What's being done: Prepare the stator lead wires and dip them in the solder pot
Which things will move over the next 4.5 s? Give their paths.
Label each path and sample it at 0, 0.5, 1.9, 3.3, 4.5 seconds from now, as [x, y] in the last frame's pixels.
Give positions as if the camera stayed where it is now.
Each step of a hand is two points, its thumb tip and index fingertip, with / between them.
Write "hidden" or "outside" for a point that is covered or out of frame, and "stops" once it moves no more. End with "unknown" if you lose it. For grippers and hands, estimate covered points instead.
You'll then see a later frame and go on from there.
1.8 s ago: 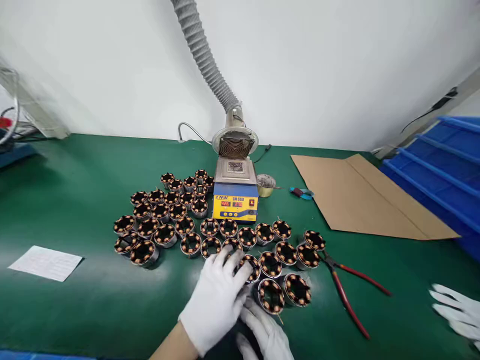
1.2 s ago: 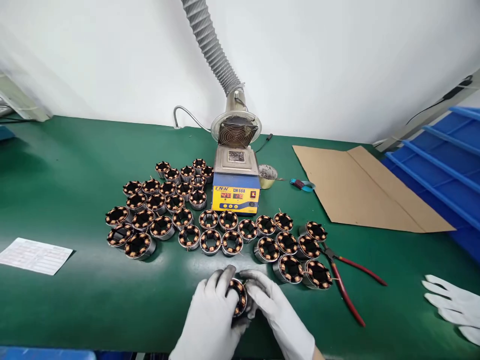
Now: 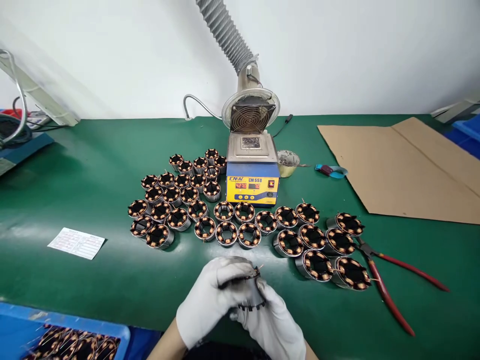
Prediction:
left hand: [254, 286]/[257, 275] [245, 261]/[251, 263] [238, 277]/[235, 251] [241, 260]/[243, 256] [214, 255]/[224, 258]
right hand: [259, 280]/[243, 276] [252, 285]/[238, 268] [232, 310]/[240, 281] [232, 294]/[241, 284] [230, 297]/[245, 274]

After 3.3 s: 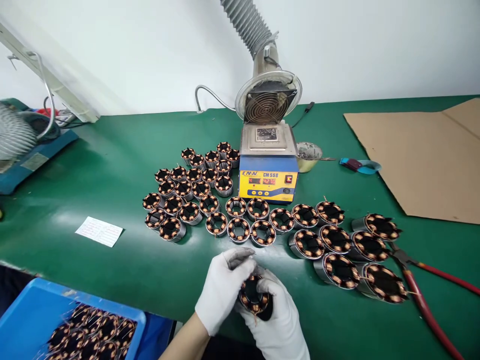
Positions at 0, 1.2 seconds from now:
left hand: [254, 259]/[256, 254] [226, 251]/[236, 255]
right hand: [245, 294]/[254, 284] [242, 295]/[258, 273]

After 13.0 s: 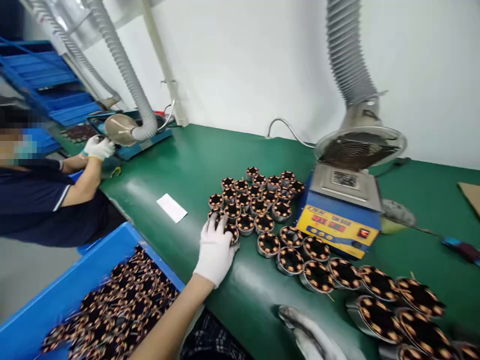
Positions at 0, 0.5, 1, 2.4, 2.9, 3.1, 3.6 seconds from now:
copper-wound stator: [227, 235] [308, 337] [317, 337] [304, 335] [294, 325] stops
left hand: [237, 251]/[232, 248] outside/[314, 312] outside/[318, 310] [299, 292]/[296, 279] [293, 297]/[286, 284] [297, 303]/[288, 296] [291, 275]/[293, 281]

